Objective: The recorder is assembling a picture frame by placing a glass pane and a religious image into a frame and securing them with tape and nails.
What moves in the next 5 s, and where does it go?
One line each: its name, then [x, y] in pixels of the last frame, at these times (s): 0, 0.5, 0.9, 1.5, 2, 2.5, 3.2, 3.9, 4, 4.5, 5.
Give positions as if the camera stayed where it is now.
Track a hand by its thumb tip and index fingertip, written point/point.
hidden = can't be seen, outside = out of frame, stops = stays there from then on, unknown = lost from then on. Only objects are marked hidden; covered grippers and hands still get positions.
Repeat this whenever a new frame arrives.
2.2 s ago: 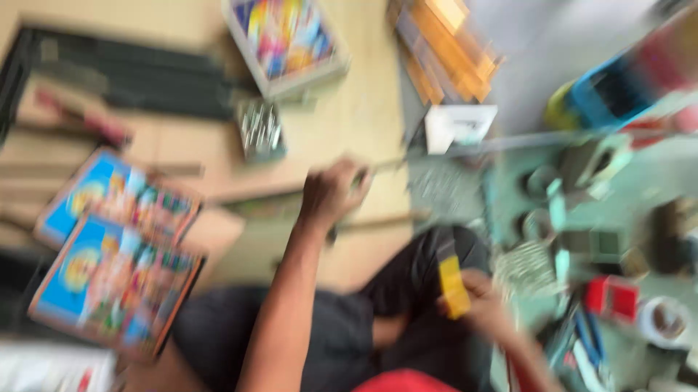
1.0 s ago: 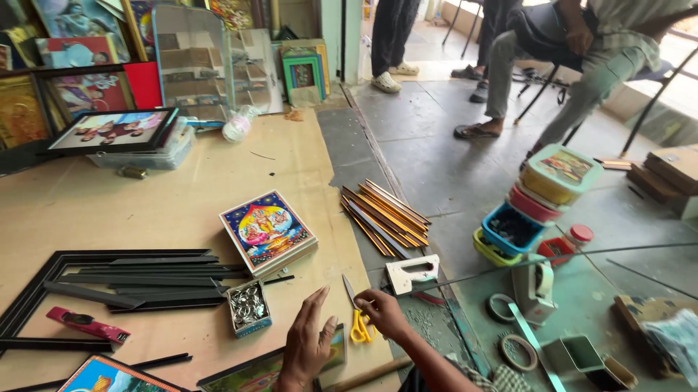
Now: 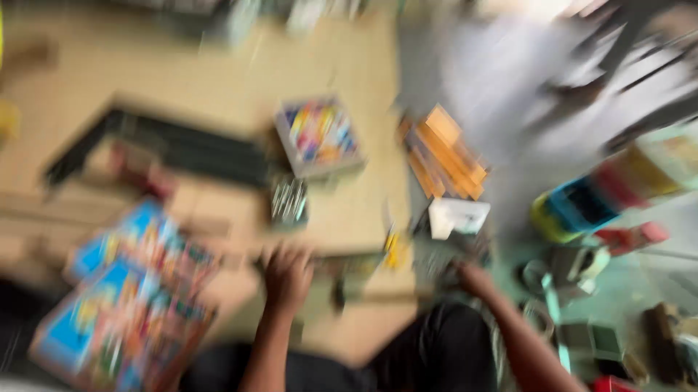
religious picture board with black edging: [322, 278] [337, 263] [343, 267] [347, 265] [345, 267] [340, 268] [350, 269] [349, 269] [347, 269] stops
wooden-handled hammer: [382, 296] [382, 296] [382, 296] [382, 296] [382, 296] [382, 296] [368, 301] [414, 262] [382, 259] [378, 259] [369, 261]
left hand: [313, 263]/[313, 250] [331, 257]/[327, 246] [336, 259]/[334, 253] [340, 258]/[336, 255] [337, 258]/[334, 256] [338, 259]/[336, 255] [341, 262]/[339, 260] [341, 262]/[338, 259] [341, 262]/[338, 260] [341, 263]/[339, 259] [335, 263]/[338, 258]
right hand: [447, 281]/[449, 265] [453, 271]/[454, 269] [459, 263]/[460, 256] [449, 247]/[448, 246] [349, 250]/[350, 248] [345, 255]/[345, 252] [382, 298]/[369, 284] [418, 287]/[413, 265] [409, 278]/[401, 256] [405, 281]/[393, 256] [406, 280]/[391, 259]

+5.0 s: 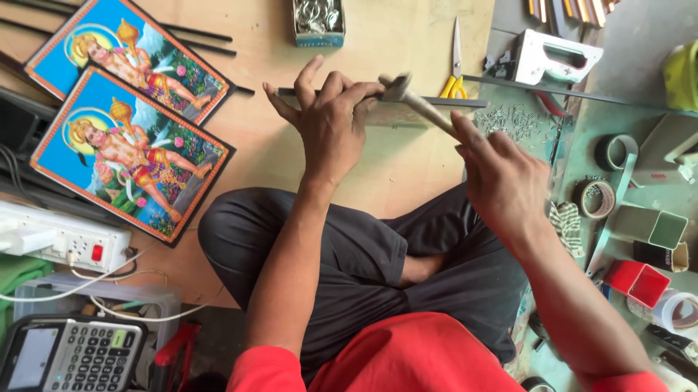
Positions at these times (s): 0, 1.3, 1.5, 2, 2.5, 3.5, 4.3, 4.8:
religious picture board with black edging: [387, 111] [370, 112] [380, 113] [373, 120] [379, 130] [378, 133] [324, 113] [308, 117]
yellow-handled scissors: [456, 71] [456, 71] [456, 71] [456, 71] [456, 71] [456, 71] [456, 71] [436, 121]
wooden-handled hammer: [431, 112] [399, 193] stops
long black edging strip: [589, 97] [631, 109] [685, 135] [656, 106] [556, 117] [649, 138] [550, 102] [500, 93]
left hand: [375, 100]/[382, 94] [313, 93]/[310, 88] [304, 86]/[317, 89] [292, 86]/[317, 95] [276, 125]/[281, 48] [313, 89]/[319, 73] [430, 101]/[443, 87] [423, 95]/[420, 94]
right hand: [478, 150]/[469, 118] [529, 91]/[518, 67] [538, 104]/[535, 79] [481, 99]/[479, 81] [314, 112]/[301, 98] [461, 118]/[448, 103] [435, 132]/[441, 130] [413, 143]/[426, 142]

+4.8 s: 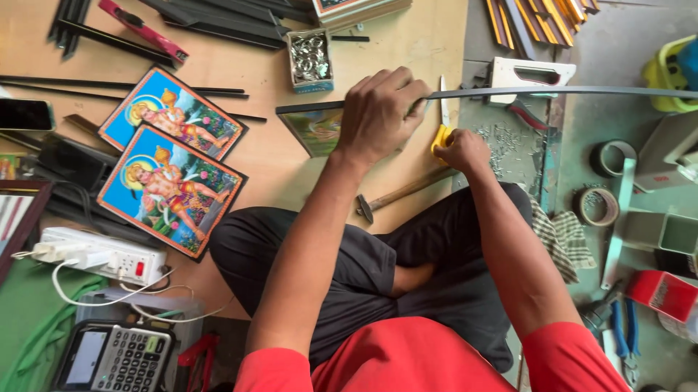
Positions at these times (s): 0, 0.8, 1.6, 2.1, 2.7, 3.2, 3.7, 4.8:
religious picture board with black edging: [327, 126] [329, 127] [332, 125] [389, 123] [394, 123] [392, 127] [383, 130] [398, 127]
yellow-handled scissors: [443, 122] [436, 136] [442, 114] stops
long black edging strip: [502, 91] [508, 87] [560, 100] stops
left hand: [424, 99]/[420, 98] [428, 85]/[426, 88] [394, 81]/[417, 33] [378, 109]/[378, 97] [370, 109]/[371, 94] [382, 109]/[375, 99] [383, 114]/[376, 107] [390, 113]/[381, 106]
right hand: [434, 149]/[447, 148] [429, 182]/[426, 157] [434, 97]/[430, 82] [472, 102]/[474, 90] [508, 154]/[512, 149] [521, 136]/[525, 136] [391, 107]/[391, 100] [534, 131]/[531, 129]

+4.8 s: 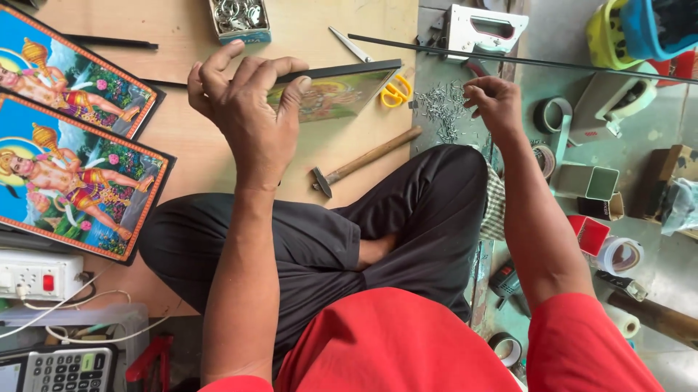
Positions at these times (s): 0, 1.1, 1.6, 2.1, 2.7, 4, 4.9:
religious picture board with black edging: [327, 96] [301, 98] [307, 101] [314, 91] [314, 88] [238, 101] [284, 124]
wooden-handled hammer: [365, 159] [365, 159] [365, 159] [358, 154] [417, 76] [343, 158] [343, 158]
long black edging strip: [523, 61] [523, 61] [523, 61] [523, 61] [523, 61] [523, 61] [511, 109]
left hand: [315, 78]/[303, 69] [303, 86]/[296, 73] [309, 79]/[300, 78] [308, 75]/[298, 74] [306, 70]/[297, 69] [332, 67]/[322, 55] [164, 97]/[184, 104]
right hand: [469, 88]/[466, 85] [311, 78]/[309, 70] [330, 93]/[315, 84] [366, 158]/[354, 146] [429, 108]/[423, 73] [371, 105]/[380, 95] [409, 111]/[395, 94]

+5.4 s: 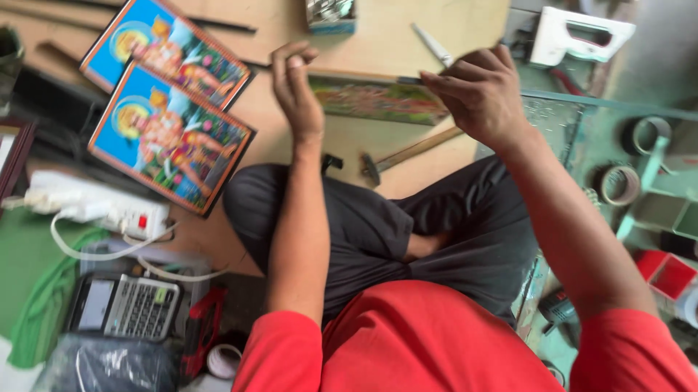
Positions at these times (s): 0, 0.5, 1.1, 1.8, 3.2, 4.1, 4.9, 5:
religious picture board with black edging: [371, 99] [412, 97] [390, 97] [370, 86] [344, 96] [337, 98] [390, 88] [400, 86]
yellow-handled scissors: [438, 50] [438, 50] [438, 50] [438, 50] [450, 138] [436, 44] stops
long black edging strip: [578, 100] [503, 86] [553, 99] [548, 100] [534, 78] [602, 76] stops
left hand: [292, 61]/[304, 50] [303, 57]/[308, 49] [306, 62]/[299, 32] [475, 82]/[481, 72] [447, 65]/[446, 65] [429, 61]/[436, 9] [368, 81]/[376, 68] [380, 80]/[387, 67]
right hand: [434, 90]/[422, 78] [324, 74]/[312, 62] [467, 88]/[458, 80] [483, 122]/[482, 110] [440, 179]/[440, 159] [450, 90]/[448, 67] [526, 98]/[519, 83] [519, 114]/[522, 104]

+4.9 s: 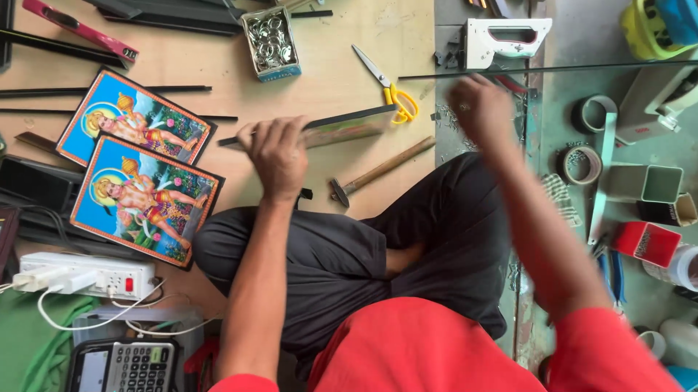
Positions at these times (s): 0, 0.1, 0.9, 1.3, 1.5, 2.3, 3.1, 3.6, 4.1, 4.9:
wooden-handled hammer: [383, 169] [383, 169] [383, 169] [383, 169] [383, 169] [383, 169] [381, 176] [385, 118] [383, 115] [402, 184]
left hand: [300, 128]/[303, 116] [312, 125]/[312, 114] [323, 114]/[319, 109] [321, 115]/[316, 108] [319, 113]/[315, 108] [327, 113]/[320, 109] [323, 114]/[319, 113] [323, 114]/[318, 113] [320, 116]/[311, 107] [352, 119]/[330, 102]
right hand: [459, 113]/[449, 100] [462, 126]/[462, 116] [372, 96]/[367, 85] [323, 106]/[324, 99] [323, 109]/[323, 105] [320, 111]/[320, 106] [385, 178]/[374, 168] [409, 151]/[397, 117] [413, 147]/[396, 117] [406, 176]/[397, 169]

